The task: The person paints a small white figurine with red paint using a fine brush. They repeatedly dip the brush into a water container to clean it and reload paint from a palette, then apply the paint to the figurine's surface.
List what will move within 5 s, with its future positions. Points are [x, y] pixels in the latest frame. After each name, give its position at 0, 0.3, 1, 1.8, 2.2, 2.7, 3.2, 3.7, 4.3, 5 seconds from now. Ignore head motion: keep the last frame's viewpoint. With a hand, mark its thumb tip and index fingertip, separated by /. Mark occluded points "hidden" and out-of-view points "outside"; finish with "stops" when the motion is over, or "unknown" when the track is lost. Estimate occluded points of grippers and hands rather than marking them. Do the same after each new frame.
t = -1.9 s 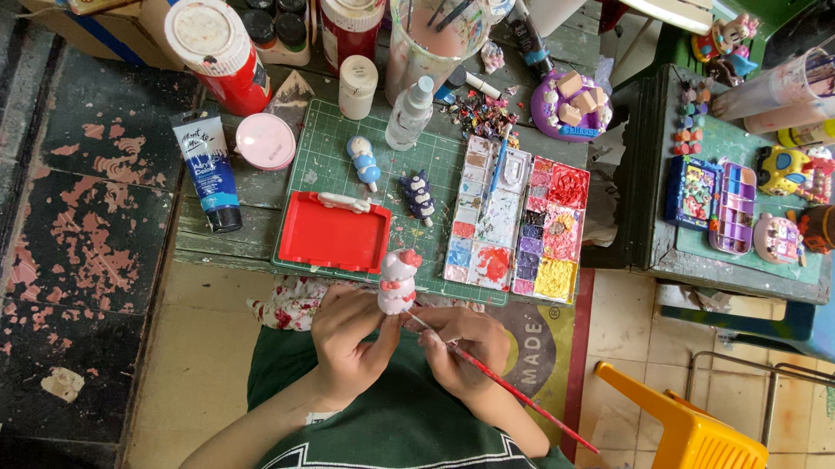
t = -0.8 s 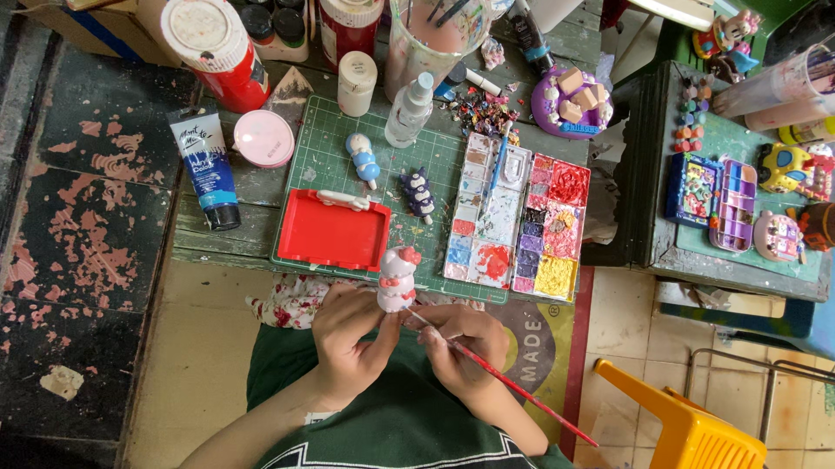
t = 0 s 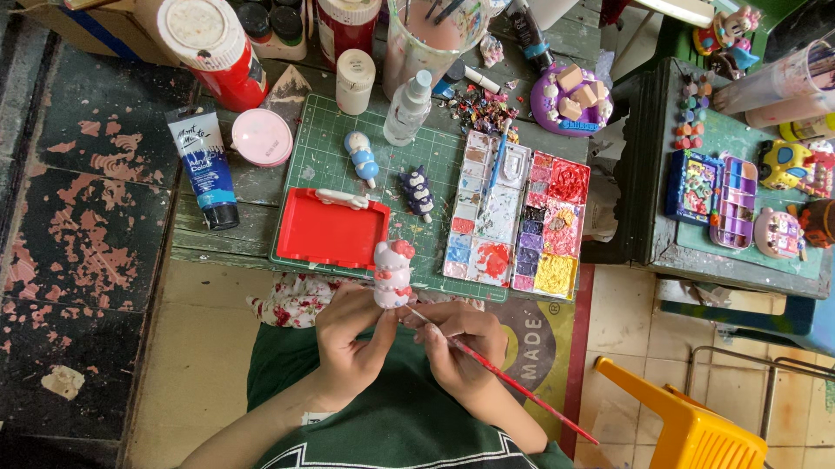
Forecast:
red-handled fine paintbrush: [502, 375] [514, 361] [512, 356] [508, 356] [508, 357] [507, 357] [506, 358] [549, 333] [546, 312] [530, 307]
left hand: [394, 308]/[401, 304] [396, 313]/[408, 312] [399, 311]/[407, 305] [398, 310]/[403, 307] [397, 309]/[404, 306] [397, 310]/[402, 309] [396, 309]/[402, 306] [384, 287]/[396, 285] [356, 260]/[365, 262] [334, 256]/[328, 259]
right hand: [433, 323]/[438, 327] [446, 324]/[462, 316] [442, 319]/[456, 318] [433, 311]/[445, 313] [435, 312]/[448, 312] [434, 312]/[447, 313] [436, 314]/[448, 313] [508, 294]/[514, 296] [504, 272]/[511, 272] [491, 263]/[499, 259]

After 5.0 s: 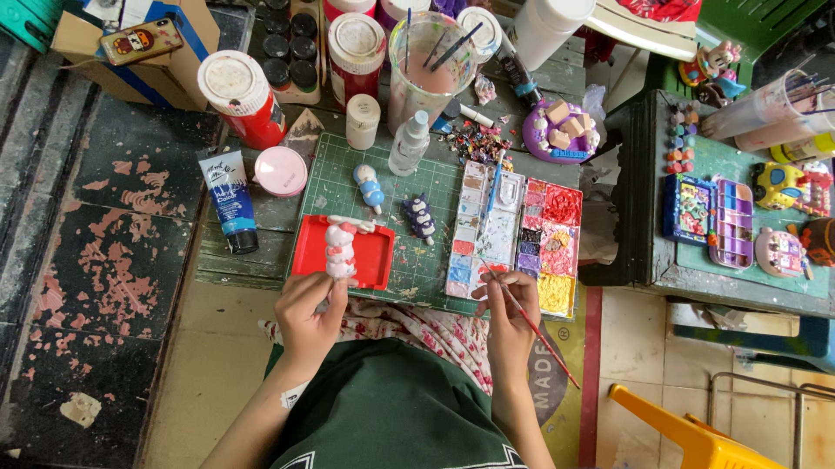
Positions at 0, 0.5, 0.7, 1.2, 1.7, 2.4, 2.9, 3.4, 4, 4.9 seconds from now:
red-handled fine paintbrush: [534, 327] [544, 317] [547, 316] [546, 322] [556, 307] [594, 238] [451, 41] [469, 50] [476, 40] [490, 56]
left hand: [343, 279]/[338, 282] [340, 284]/[353, 287] [339, 284]/[350, 287] [331, 289]/[341, 292] [337, 294]/[342, 292] [328, 290]/[331, 288] [282, 287]/[289, 282] [319, 290]/[326, 289] [328, 293]/[335, 291] [332, 294]/[329, 282]
right hand: [494, 284]/[502, 281] [498, 290]/[497, 292] [496, 287]/[498, 288] [509, 285]/[506, 277] [523, 279]/[521, 274] [579, 211]/[576, 211] [435, 64]/[461, 55] [471, 53]/[484, 49] [466, 60]/[480, 54] [476, 67]/[489, 66]

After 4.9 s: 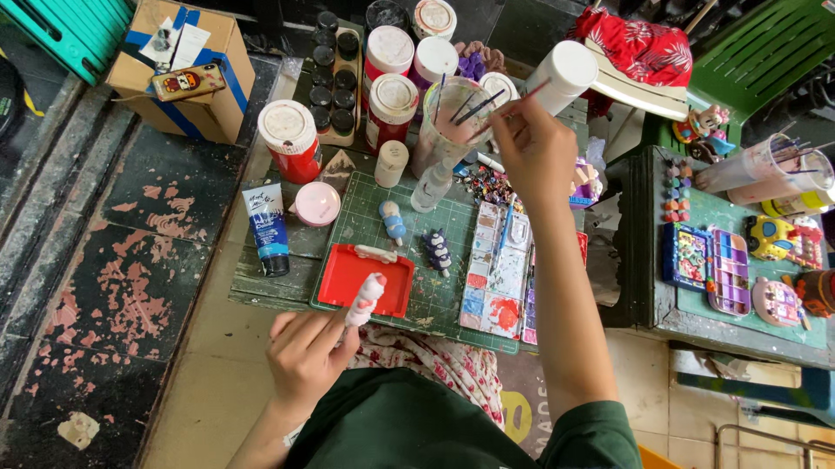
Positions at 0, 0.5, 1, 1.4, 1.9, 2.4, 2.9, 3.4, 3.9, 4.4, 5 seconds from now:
red-handled fine paintbrush: [506, 112] [509, 117] [518, 106] [571, 109] [580, 133] [480, 366] [494, 378] [495, 381] [495, 380] [500, 379] [504, 373]
left hand: [350, 321]/[348, 309] [345, 314]/[342, 302] [356, 325]/[361, 329] [351, 321]/[357, 327] [340, 318]/[345, 320] [386, 339]/[380, 337] [389, 348]/[385, 340] [390, 347]/[381, 342] [392, 348]/[384, 337] stops
right hand: [494, 121]/[504, 120] [495, 121]/[502, 119] [500, 113]/[511, 114] [549, 102]/[550, 103] [579, 129]/[577, 125] [483, 361]/[467, 355] [471, 366]/[472, 360] [470, 365]/[468, 360] [467, 363]/[467, 356] [475, 361]/[472, 354] [478, 357]/[474, 352]

